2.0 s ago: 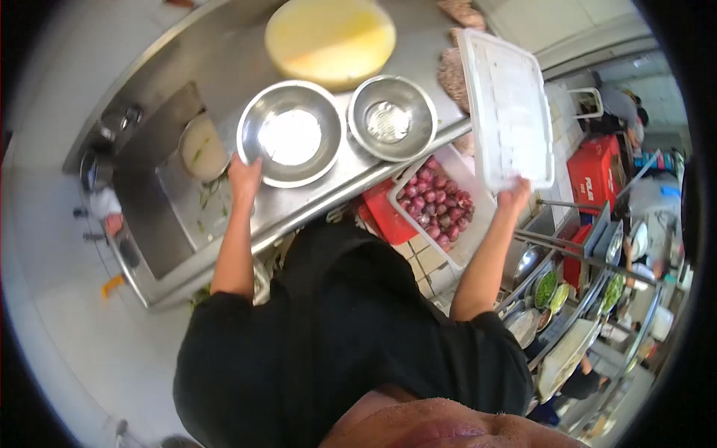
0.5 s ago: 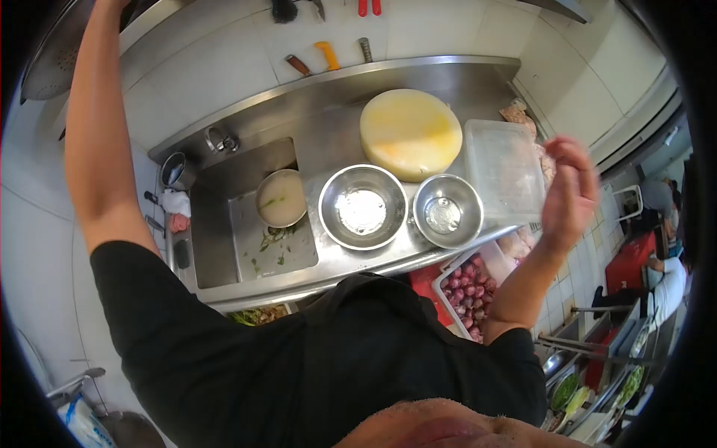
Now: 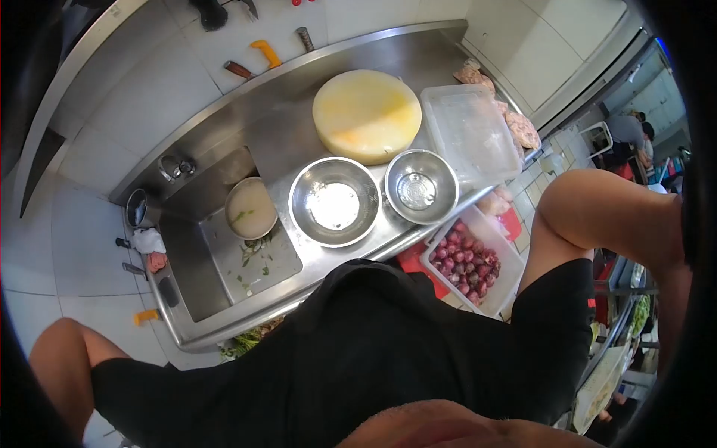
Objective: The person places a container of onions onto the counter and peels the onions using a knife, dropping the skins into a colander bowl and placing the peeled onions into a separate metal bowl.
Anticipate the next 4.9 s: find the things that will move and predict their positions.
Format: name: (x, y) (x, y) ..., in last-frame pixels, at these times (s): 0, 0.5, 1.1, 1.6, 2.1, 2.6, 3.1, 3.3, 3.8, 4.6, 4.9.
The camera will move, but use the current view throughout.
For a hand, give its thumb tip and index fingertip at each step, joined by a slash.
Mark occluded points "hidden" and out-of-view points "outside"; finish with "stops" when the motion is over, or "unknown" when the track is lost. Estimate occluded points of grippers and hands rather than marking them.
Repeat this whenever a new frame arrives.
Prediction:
steel mixing bowl: (335, 202) (335, 202) (335, 202) (335, 202) (335, 200) (285, 163) (286, 153) stops
steel colander bowl: (421, 186) (421, 186) (421, 186) (421, 186) (420, 184) (417, 184) (403, 190) (393, 199) (392, 207) (387, 203) (387, 203)
yellow-handled chef's knife: (268, 54) (268, 54) (268, 54) (268, 54) (268, 54) (268, 54) (267, 49) (269, 52) (240, 46) (473, 238) (508, 303)
left hand: outside (252, 440)/outside (287, 429)/(331, 420) outside (307, 225)/(299, 226) (266, 188)/(262, 188) (272, 54)/(261, 62) (272, 44)/(261, 56) (193, 46)/(194, 52) (416, 261)/(433, 246) (420, 276)/(421, 266)

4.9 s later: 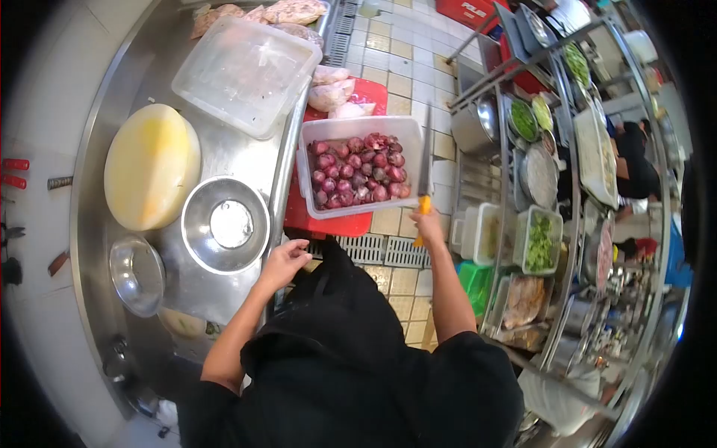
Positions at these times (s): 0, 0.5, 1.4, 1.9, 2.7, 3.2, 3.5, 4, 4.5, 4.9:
steel colander bowl: (225, 224) (225, 224) (225, 224) (223, 235) (232, 239) stops
yellow-handled chef's knife: (427, 179) (429, 133) (535, 103) (404, 74) (357, 64) (363, 67) (357, 67) (360, 63) (356, 79) (377, 95)
plastic tub of red onions: (361, 166) (362, 158) (349, 150) (265, 128) (260, 119) (271, 113) (274, 111) (271, 116) (268, 120) (276, 123)
dark purple onion: hidden hidden hidden hidden hidden hidden hidden (222, 66) (188, 123) (222, 119)
left hand: (309, 257)/(304, 242) (313, 195)/(303, 193) (260, 163)/(255, 162) (254, 285)/(248, 272) (192, 148)/(190, 139) (235, 86)/(234, 83) (276, 99)/(262, 89) (226, 99)/(230, 71) (202, 128)/(200, 109) (230, 141)/(224, 120)
right hand: (410, 214)/(414, 210) (425, 174)/(430, 170) (479, 161)/(492, 158) (365, 135)/(379, 131) (373, 141)/(384, 150) (362, 146)/(372, 154) (362, 143)/(368, 149) (360, 142)/(364, 144) (362, 140)/(367, 143) (356, 142)/(359, 143)

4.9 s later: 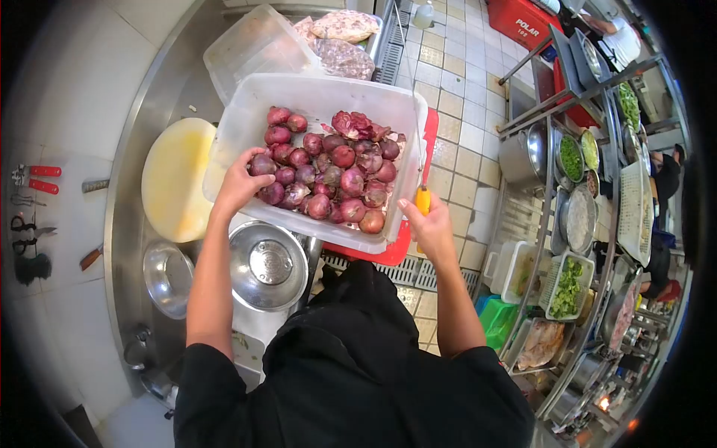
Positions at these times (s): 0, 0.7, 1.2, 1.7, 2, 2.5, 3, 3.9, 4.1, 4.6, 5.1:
yellow-handled chef's knife: (429, 157) (412, 132) (410, 126) (409, 123) (408, 122) (476, 123) (278, 229) (233, 290) (232, 300) (236, 307) (236, 310)
dark purple onion: (262, 166) (282, 147) (275, 145) (275, 145) (275, 145) hidden hidden hidden hidden hidden hidden
red onion: hidden hidden hidden hidden (280, 176) (271, 162) (232, 225) (239, 293) (242, 294) (243, 303) (253, 308)
left hand: (271, 178)/(265, 153) (285, 168)/(279, 140) (261, 162)/(258, 152) (281, 179)/(281, 170) (285, 179)/(281, 171) (270, 171)/(280, 149) (245, 241)/(228, 207) (242, 300)/(233, 278) (247, 302)/(239, 282) (250, 311)/(242, 294) (257, 315)/(250, 300)
right hand: (401, 202)/(405, 202) (402, 203)/(404, 200) (402, 202)/(405, 200) (402, 202)/(407, 205) (405, 202)/(410, 206) (410, 229)/(420, 234) (300, 290)/(303, 254) (276, 302)/(265, 281) (276, 307)/(264, 288) (282, 311)/(272, 297) (285, 316)/(273, 304)

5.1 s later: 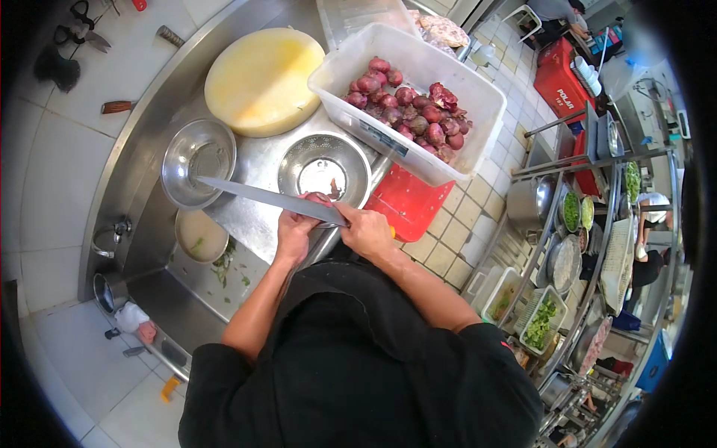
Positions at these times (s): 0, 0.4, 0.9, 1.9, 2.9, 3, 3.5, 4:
yellow-handled chef's knife: (291, 203) (295, 210) (302, 193) (292, 192) (284, 174) (293, 172) (322, 161) (331, 163)
red onion: (315, 204) (312, 212) (299, 203) (302, 198) stops
left hand: (318, 211)/(314, 196) (314, 222)/(314, 207) (311, 213)/(302, 188) (303, 208)/(294, 189) (306, 198)/(301, 187) (309, 200)/(302, 187) (304, 198)/(308, 180) (302, 202)/(302, 188)
right hand: (345, 223)/(338, 206) (354, 226)/(347, 208) (346, 219)/(350, 208) (332, 226)/(340, 214) (317, 207)/(325, 193) (316, 201)/(321, 189) (346, 170)/(350, 213) (350, 167)/(347, 201)

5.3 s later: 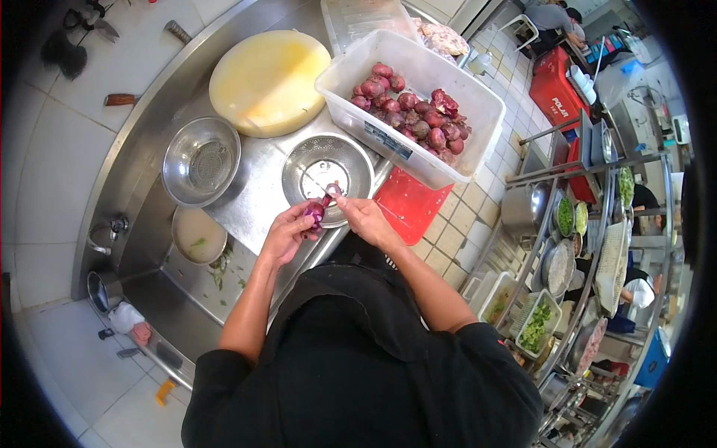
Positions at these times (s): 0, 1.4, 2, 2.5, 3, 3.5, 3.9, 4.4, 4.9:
yellow-handled chef's knife: (323, 188) (316, 204) (312, 199) (312, 181) (284, 194) (283, 191) (311, 196) (305, 173) (299, 178)
red onion: (313, 215) (307, 203) (303, 207) (302, 203) (301, 207) (301, 205) (303, 208) (300, 205) (303, 199)
left hand: (311, 215)/(317, 204) (315, 214)/(309, 188) (316, 215)/(306, 192) (311, 212)/(303, 190) (315, 214)/(302, 194) (314, 214)/(303, 192) (313, 218)/(302, 196) (291, 206)/(302, 190) (292, 196)/(300, 180)
right hand: (337, 201)/(330, 201) (333, 210)/(326, 198) (328, 209)/(322, 204) (334, 202)/(329, 193) (324, 215)/(323, 203) (326, 217)/(323, 202) (329, 207)/(321, 205) (334, 198)/(326, 192) (331, 206)/(326, 197)

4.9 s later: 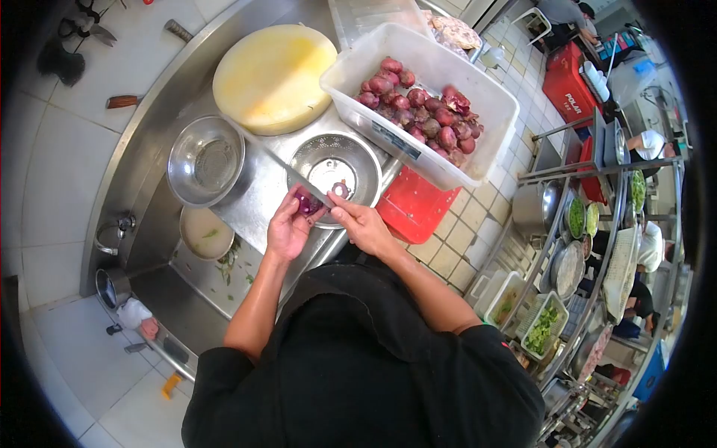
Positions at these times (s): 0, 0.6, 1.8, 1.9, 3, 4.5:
yellow-handled chef's knife: (303, 180) (290, 191) (285, 195) (288, 192) (305, 178) (300, 180)
red onion: (307, 202) (316, 216) (312, 208) stops
left hand: (296, 199)/(304, 181) (311, 211)/(316, 198) (317, 214)/(316, 197) (317, 216)/(317, 198) (320, 218)/(309, 193) (312, 213)/(310, 196)

